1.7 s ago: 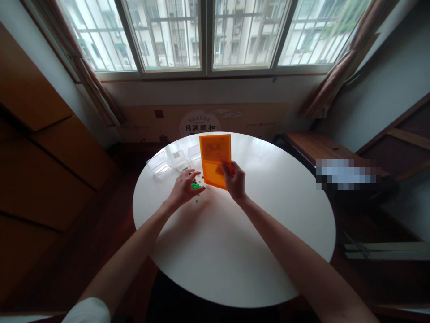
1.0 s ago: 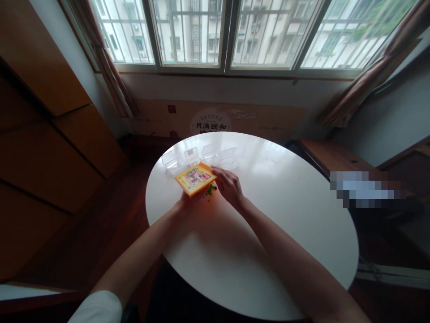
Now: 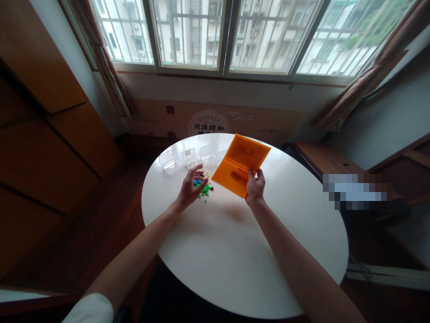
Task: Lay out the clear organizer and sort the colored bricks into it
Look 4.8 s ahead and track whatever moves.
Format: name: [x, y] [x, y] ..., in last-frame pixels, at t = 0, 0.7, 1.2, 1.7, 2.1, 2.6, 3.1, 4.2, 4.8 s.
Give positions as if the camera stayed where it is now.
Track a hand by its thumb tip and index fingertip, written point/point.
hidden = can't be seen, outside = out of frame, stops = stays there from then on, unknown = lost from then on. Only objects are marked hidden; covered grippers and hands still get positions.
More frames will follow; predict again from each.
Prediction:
orange plastic case: [240, 166] [233, 176] [240, 176] [241, 171] [240, 173] [241, 175] [234, 177] [163, 167] [162, 170]
left hand: [207, 180]/[203, 166] [216, 186]/[195, 163] [214, 170]/[211, 166] [186, 159]/[169, 141] [175, 170]/[166, 147] [174, 171]/[176, 163] [170, 170]/[166, 162] unknown
right hand: [250, 166]/[251, 169] [241, 176]/[236, 171] [238, 177]/[242, 166] [238, 176]/[243, 172] [235, 178]/[242, 173] [234, 179]/[241, 173] [231, 180]/[237, 171] [178, 164]/[180, 165] [178, 167]/[179, 164]

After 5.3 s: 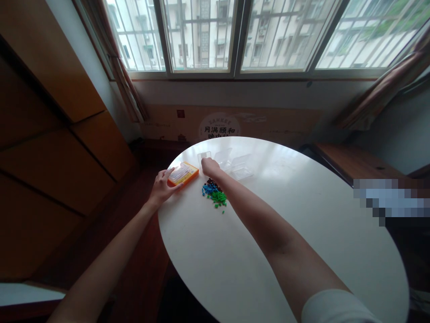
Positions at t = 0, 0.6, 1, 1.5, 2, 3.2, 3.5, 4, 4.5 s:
flat clear plastic box: [181, 173] hidden hidden hidden [196, 165] stops
small clear plastic box: [204, 160] [183, 155] [189, 157] [192, 161] hidden [188, 157] [189, 158] [194, 153] [195, 154]
medium clear plastic box: [224, 162] [224, 162] [224, 162] [221, 159] [196, 148] [204, 163] [200, 164] [200, 159] [197, 161]
left hand: [182, 184]/[174, 169] [188, 162]/[175, 150] [193, 159]/[188, 146] [197, 164]/[196, 155] [189, 140]/[190, 142] [194, 163]/[190, 151] [192, 164]/[188, 153] [196, 160]/[192, 148] [200, 168]/[194, 150]
right hand: [205, 169]/[202, 166] [192, 163]/[191, 165] [200, 164]/[193, 153] [220, 160]/[215, 157] [205, 150]/[199, 146] [210, 158]/[218, 152] [203, 160]/[209, 153] [208, 155]/[209, 151] [234, 167]/[237, 169]

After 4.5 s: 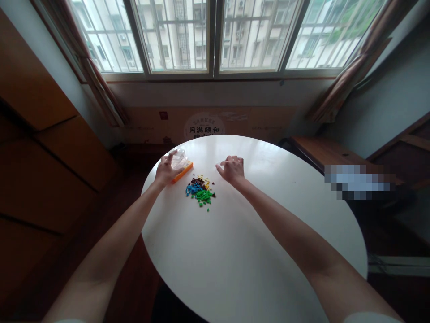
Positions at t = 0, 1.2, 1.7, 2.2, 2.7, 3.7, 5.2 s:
orange plastic case: [182, 171] [182, 171] [182, 171] [182, 171] [191, 165] [200, 158] [200, 158]
flat clear plastic box: [181, 167] [181, 167] [181, 167] [179, 167] [187, 163] [200, 154] [200, 154]
small clear plastic box: [177, 156] [156, 149] [173, 153] [174, 152] [182, 148] [197, 141] [197, 141]
medium clear plastic box: [180, 162] [160, 158] [176, 159] [176, 159] [184, 154] [198, 147] [198, 147]
long clear plastic box: [226, 165] [173, 166] [178, 164] [178, 163] [186, 159] [199, 151] [199, 151]
pile of small colored bricks: [200, 190] [200, 190] [200, 190] [200, 190] [200, 190] [203, 187] [186, 182]
left hand: [184, 169]/[176, 152] [165, 163]/[151, 146] [180, 167]/[172, 147] [173, 171]/[155, 164] unknown
right hand: [217, 166]/[221, 167] [169, 174]/[175, 161] [215, 175]/[217, 165] [223, 187]/[224, 173] [224, 185]/[224, 174] [229, 181]/[229, 174] [232, 179]/[229, 175]

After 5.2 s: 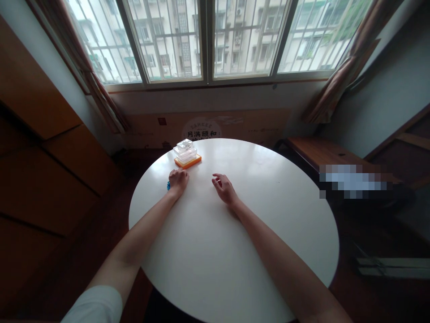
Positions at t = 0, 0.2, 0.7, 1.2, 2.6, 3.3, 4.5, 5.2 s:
small clear plastic box: [185, 145] [185, 145] [185, 145] [185, 145] [184, 146] [179, 144] [175, 146] [175, 146]
pile of small colored bricks: [175, 184] [176, 183] [178, 181] hidden [165, 180] stops
left hand: [187, 174]/[186, 177] [189, 175]/[186, 176] [190, 181]/[181, 170] [186, 174]/[185, 176] [192, 174]/[190, 166] [194, 167]/[187, 161] [212, 188]/[207, 175] unknown
right hand: [213, 180]/[212, 176] [213, 180]/[212, 176] [213, 180]/[212, 177] [213, 182]/[212, 179] [213, 183]/[211, 185] [212, 184]/[211, 187] [229, 181]/[235, 171] unknown

